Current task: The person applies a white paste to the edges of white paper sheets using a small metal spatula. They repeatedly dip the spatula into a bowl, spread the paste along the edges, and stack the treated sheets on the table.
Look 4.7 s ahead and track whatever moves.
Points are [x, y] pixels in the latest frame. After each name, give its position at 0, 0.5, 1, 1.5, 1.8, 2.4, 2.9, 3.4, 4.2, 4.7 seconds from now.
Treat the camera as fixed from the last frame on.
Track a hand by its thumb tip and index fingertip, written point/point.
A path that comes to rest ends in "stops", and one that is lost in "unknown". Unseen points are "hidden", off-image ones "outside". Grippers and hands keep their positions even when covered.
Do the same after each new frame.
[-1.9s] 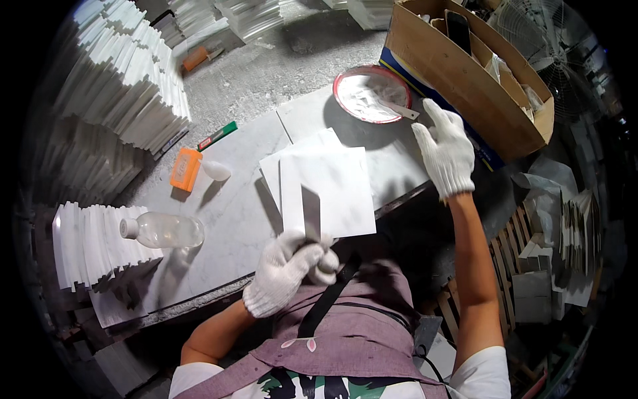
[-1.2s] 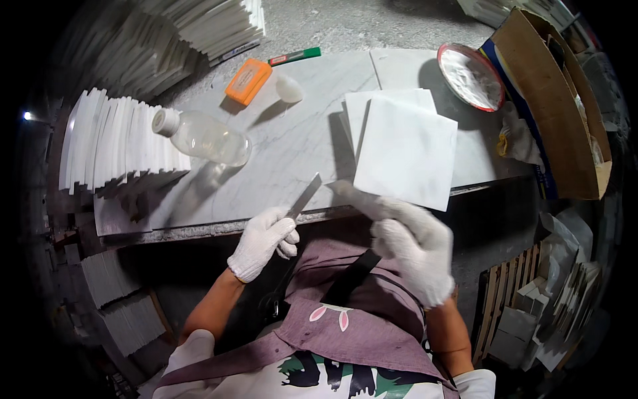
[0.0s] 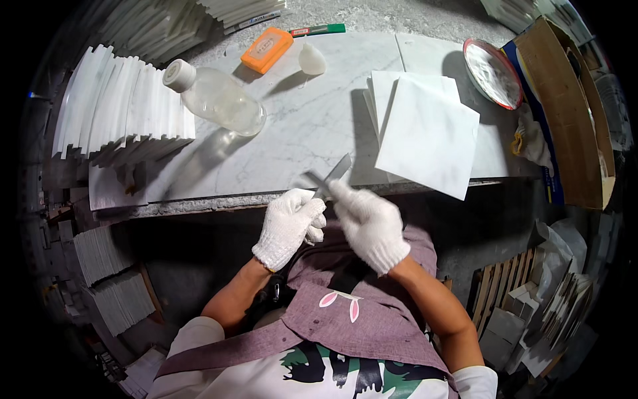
flat steel blade: [319, 184] [315, 188] [341, 165] [332, 176] [327, 176] [339, 165] [322, 177] [325, 170] [321, 169] [325, 163]
left hand: [320, 201]/[321, 205] [320, 198]/[319, 207] [324, 193]/[326, 198] [324, 192]/[325, 197] [319, 191]/[320, 197] stops
right hand: [340, 202]/[333, 182] [340, 208]/[330, 188] [353, 192]/[349, 171] [352, 195]/[347, 173] [347, 193]/[343, 172] [355, 186]/[350, 169] [339, 199]/[335, 177] [338, 196]/[335, 175] [337, 193]/[333, 174] [334, 188]/[332, 170]

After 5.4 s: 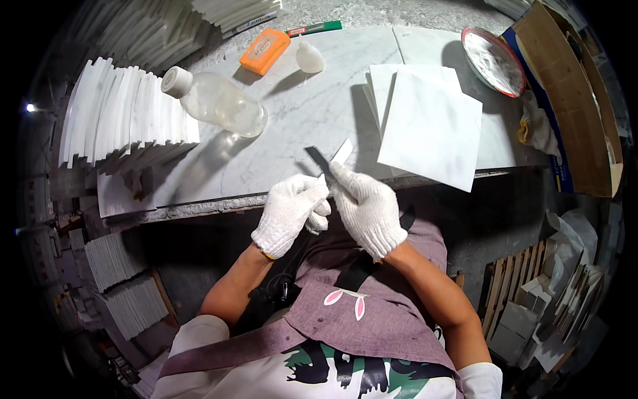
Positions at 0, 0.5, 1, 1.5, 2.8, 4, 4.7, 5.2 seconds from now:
flat steel blade: [339, 158] [323, 166] [331, 164] [309, 135] hidden hidden [512, 208] [493, 237]
flat steel blade: [322, 163] [352, 155] [321, 187] [356, 145] [521, 82] [516, 90] stops
left hand: [322, 187]/[324, 196] [302, 190]/[303, 173] [308, 196]/[309, 179] [288, 174]/[283, 159] [404, 117]/[408, 104] [485, 217]/[483, 214] [439, 154]/[452, 129] [293, 342]/[361, 326]
right hand: [334, 185]/[333, 166] [362, 184]/[360, 159] [341, 203]/[332, 182] [365, 181]/[370, 148] [530, 93]/[530, 94] [510, 211]/[489, 186] [492, 209]/[483, 194] [471, 241]/[462, 228]

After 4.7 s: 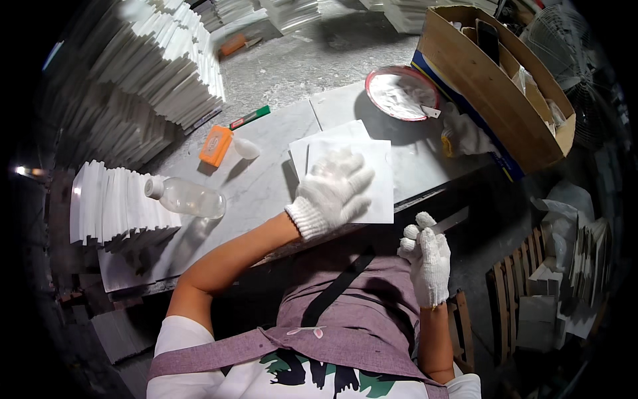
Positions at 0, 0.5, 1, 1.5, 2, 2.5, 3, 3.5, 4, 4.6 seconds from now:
flat steel blade: [451, 220] [445, 252] [390, 263] [406, 255] [453, 320] [443, 345] [448, 334] [446, 317] [444, 321] [440, 319]
left hand: [362, 199]/[368, 174] [254, 359]/[301, 344] outside outside [292, 324]/[290, 319] [286, 334]/[283, 320] [239, 300]/[238, 299] [274, 360]/[267, 362] [254, 348]/[244, 351] [266, 379]/[258, 386]
right hand: [428, 229]/[418, 219] [422, 263]/[413, 253] [369, 277]/[361, 264] [378, 267]/[371, 252] [435, 328]/[429, 321] [424, 353]/[418, 344] [427, 341]/[426, 331] [432, 327]/[430, 318] [426, 336]/[425, 327] [424, 333]/[423, 323]

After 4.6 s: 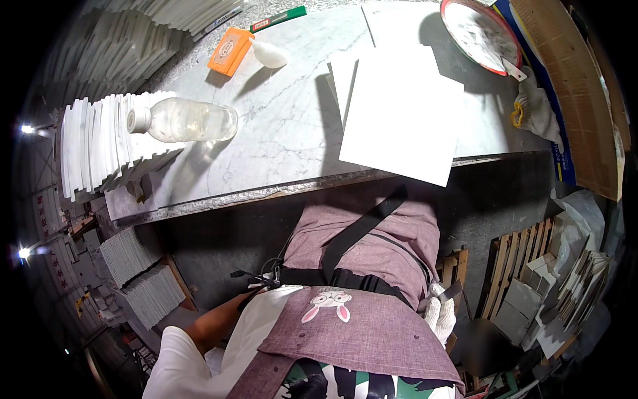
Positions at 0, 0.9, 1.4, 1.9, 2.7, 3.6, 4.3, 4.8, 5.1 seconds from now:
flat steel blade: [451, 291] [453, 287] [453, 286] [442, 297] [426, 285] [399, 252] [415, 234] [479, 185] [464, 177]
left hand: [268, 326]/[260, 333] [271, 332]/[264, 340] [280, 284]/[273, 285] [259, 241]/[262, 242] [306, 285]/[316, 265] [290, 297]/[280, 285] [290, 276]/[285, 267] [412, 193]/[424, 153] [403, 194]/[415, 153]
right hand: [432, 300]/[434, 289] [434, 297]/[434, 286] [433, 297]/[433, 286] [431, 306]/[432, 294] [416, 301]/[420, 286] [386, 276]/[390, 270] [408, 256]/[401, 245] [467, 197]/[461, 177] [448, 193]/[446, 173]

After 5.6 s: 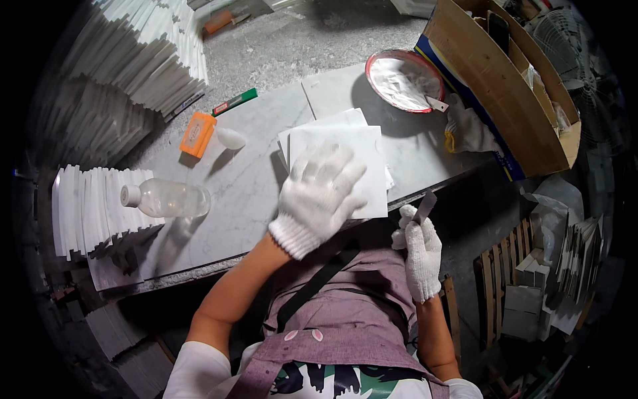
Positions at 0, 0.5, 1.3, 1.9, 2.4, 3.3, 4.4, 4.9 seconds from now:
flat steel blade: [425, 207] [433, 206] [425, 149] [414, 103] stops
clear plastic bottle with white cap: [168, 198] [168, 198] [168, 198] [171, 197] [174, 197] [173, 201] [298, 164] [320, 140]
spare white glove with yellow cuff: [467, 130] [467, 130] [467, 130] [467, 130] [467, 130] [468, 131] [447, 249] [436, 242]
left hand: [360, 204]/[357, 168] [356, 261]/[355, 263] [196, 242]/[185, 239] [191, 209]/[151, 210] [206, 198]/[165, 197] [200, 198]/[163, 197] [283, 182]/[287, 135] [291, 147]/[319, 110]
right hand: [408, 226]/[403, 211] [429, 227]/[435, 207] [426, 92]/[423, 87] [442, 190]/[447, 174] [343, 176]/[344, 162] [466, 154]/[478, 145] [488, 227]/[488, 211] [471, 236]/[476, 211]

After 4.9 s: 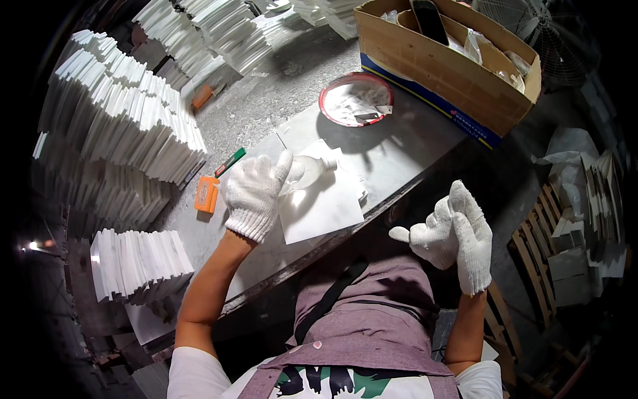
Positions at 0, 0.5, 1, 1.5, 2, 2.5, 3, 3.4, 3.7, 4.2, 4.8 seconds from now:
clear plastic bottle with white cap: [296, 175] [294, 176] [208, 209] [199, 248] [192, 245] stops
spare white glove with yellow cuff: [433, 234] [427, 233] [428, 214] [397, 195] [343, 158] [361, 175] [345, 151] [343, 152] [343, 160] [344, 162] [334, 178]
left hand: [278, 187]/[286, 151] [288, 198]/[277, 157] [234, 215]/[197, 205] [216, 253]/[195, 248] [332, 242]/[320, 213] [339, 236]/[332, 211] stops
right hand: [456, 216]/[456, 191] [451, 214]/[454, 191] [438, 205]/[437, 185] [396, 184]/[391, 170] [348, 162]/[333, 155] [375, 183]/[361, 174] [355, 155]/[343, 145] [358, 162]/[343, 156] [357, 163]/[345, 159] [358, 168]/[341, 159] [353, 181]/[333, 174]

